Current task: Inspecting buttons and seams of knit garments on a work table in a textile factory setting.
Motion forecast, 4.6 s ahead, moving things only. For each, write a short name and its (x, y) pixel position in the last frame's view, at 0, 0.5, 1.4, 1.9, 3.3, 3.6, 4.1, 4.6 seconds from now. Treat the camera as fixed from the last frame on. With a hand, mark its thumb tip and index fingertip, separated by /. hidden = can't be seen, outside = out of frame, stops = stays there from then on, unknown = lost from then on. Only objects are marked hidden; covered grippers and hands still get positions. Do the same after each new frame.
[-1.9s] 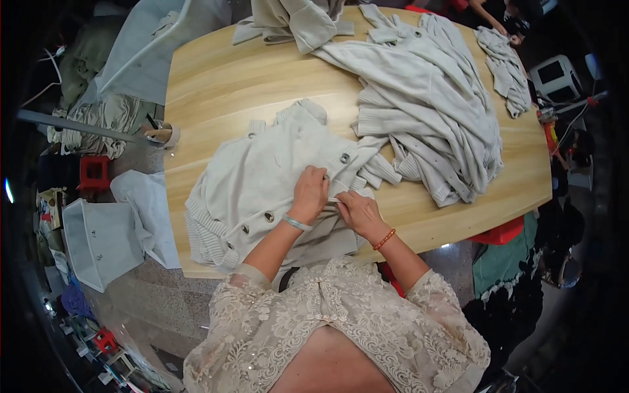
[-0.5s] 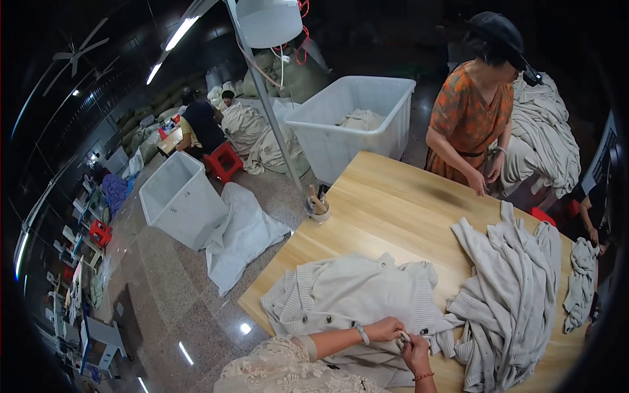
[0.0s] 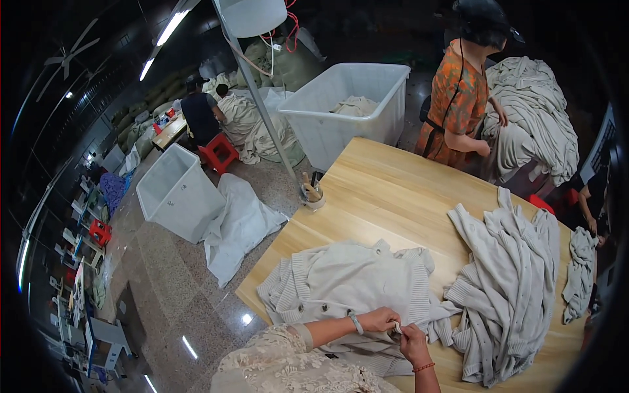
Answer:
light grey buttoned knit cardigan: (354, 295) (378, 290) (358, 290) (356, 289) (448, 367) (417, 342) (394, 138) hidden
left hand: (394, 325)/(398, 324) (400, 319)/(407, 314) (423, 327)/(422, 326) (416, 327)/(417, 325) (411, 384)/(448, 339) (409, 363)/(412, 362) (341, 105)/(357, 107) (312, 288)/(314, 275)
right hand: (403, 334)/(400, 330) (412, 339)/(415, 340) (421, 334)/(426, 325) (425, 335)/(425, 329) (441, 345)/(449, 331) (442, 329)/(446, 322) (442, 312)/(443, 305) (408, 331)/(417, 316)

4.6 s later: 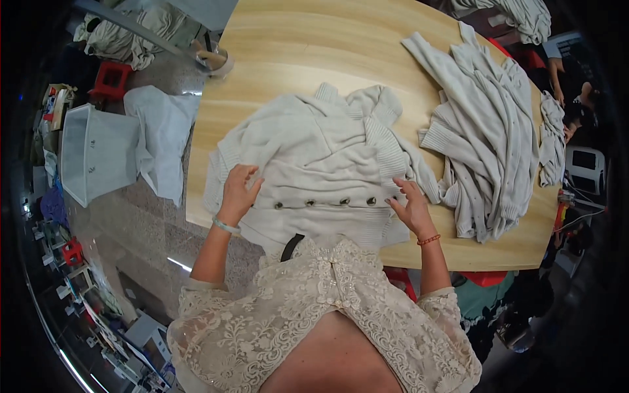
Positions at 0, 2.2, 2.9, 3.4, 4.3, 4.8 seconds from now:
light grey buttoned knit cardigan: (314, 172) (316, 179) (328, 171) (310, 167) (303, 165) (314, 159)
left hand: (260, 182)/(256, 165) (225, 218)/(226, 213) (260, 193)/(258, 184) (262, 208)/(261, 203) (274, 189)/(269, 182) (266, 190)/(263, 197)
right hand: (391, 200)/(396, 180) (372, 226)/(373, 211) (447, 164)/(449, 156) (267, 209)/(262, 200) (286, 224)/(281, 218) (277, 203)/(269, 185)

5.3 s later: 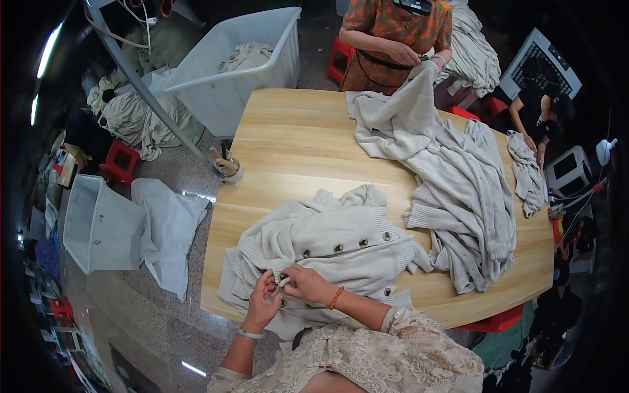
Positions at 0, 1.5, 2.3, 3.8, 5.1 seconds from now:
light grey buttoned knit cardigan: (324, 248) (318, 256) (328, 249) (315, 257) (322, 253)
left hand: (281, 292)/(278, 275) (290, 294)/(292, 274) (286, 272)/(286, 271) (291, 270)/(290, 263) (308, 274)/(311, 264)
right hand: (287, 287)/(284, 274) (296, 287)/(292, 282) (296, 287)/(297, 279) (323, 281)/(324, 278) (318, 274)/(317, 266)

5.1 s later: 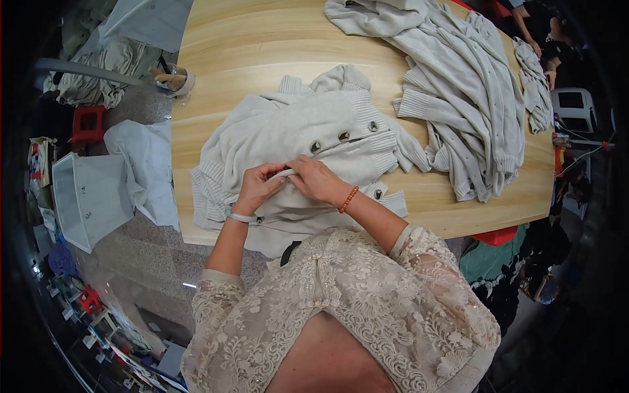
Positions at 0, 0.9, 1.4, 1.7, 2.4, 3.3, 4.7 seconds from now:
light grey buttoned knit cardigan: (295, 152) (309, 144) (306, 142) (307, 144) (304, 146) (306, 145) (304, 141)
left hand: (282, 179)/(284, 166) (277, 169)/(276, 166) (274, 174)/(276, 167) (272, 178)/(276, 170) (271, 174)/(273, 170) (271, 176)/(273, 176) (314, 154)/(315, 153)
right hand: (293, 178)/(291, 169) (289, 183)/(286, 167) (284, 179)/(287, 169) (286, 179)/(285, 170) (290, 182)/(283, 172) (291, 179)/(285, 173) (324, 170)/(325, 159)

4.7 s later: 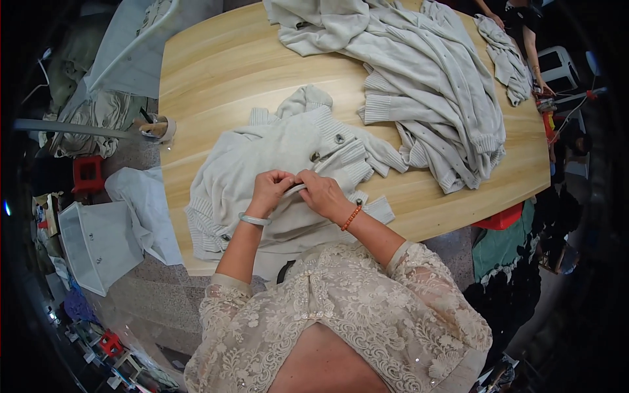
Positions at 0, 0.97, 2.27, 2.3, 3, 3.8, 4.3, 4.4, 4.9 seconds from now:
left hand: (292, 179)/(294, 178) (287, 194)/(291, 189) (316, 183)/(313, 181) (314, 183)/(311, 181) (309, 196)/(311, 183) (301, 194)/(304, 190) (297, 203)/(287, 198) (300, 205)/(291, 198) (299, 219)/(300, 211)
right hand: (302, 193)/(302, 182) (311, 193)/(301, 190) (327, 195)/(327, 187) (325, 195)/(325, 187) (317, 197)/(318, 186) (321, 201)/(317, 198) (333, 211)/(336, 205) stops

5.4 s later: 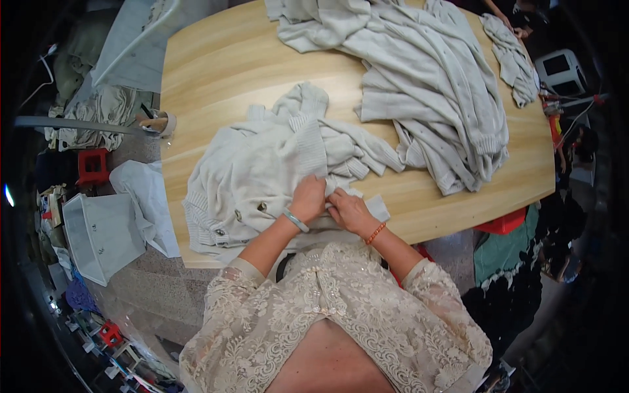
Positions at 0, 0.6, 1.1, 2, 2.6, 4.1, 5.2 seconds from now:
light grey buttoned knit cardigan: hidden hidden hidden hidden (302, 231) (302, 231) (242, 212)
left hand: (323, 194)/(321, 189) (325, 187)/(323, 189) (324, 203)/(326, 194) (317, 204)/(322, 199) (277, 208)/(274, 187) (200, 141)/(191, 122) (190, 208)/(186, 199)
right hand: (331, 208)/(329, 202) (330, 200)/(328, 185) (329, 204)/(330, 191) (335, 206)/(329, 202) (376, 185)/(372, 154) (351, 178)/(349, 161) (328, 205)/(317, 194)

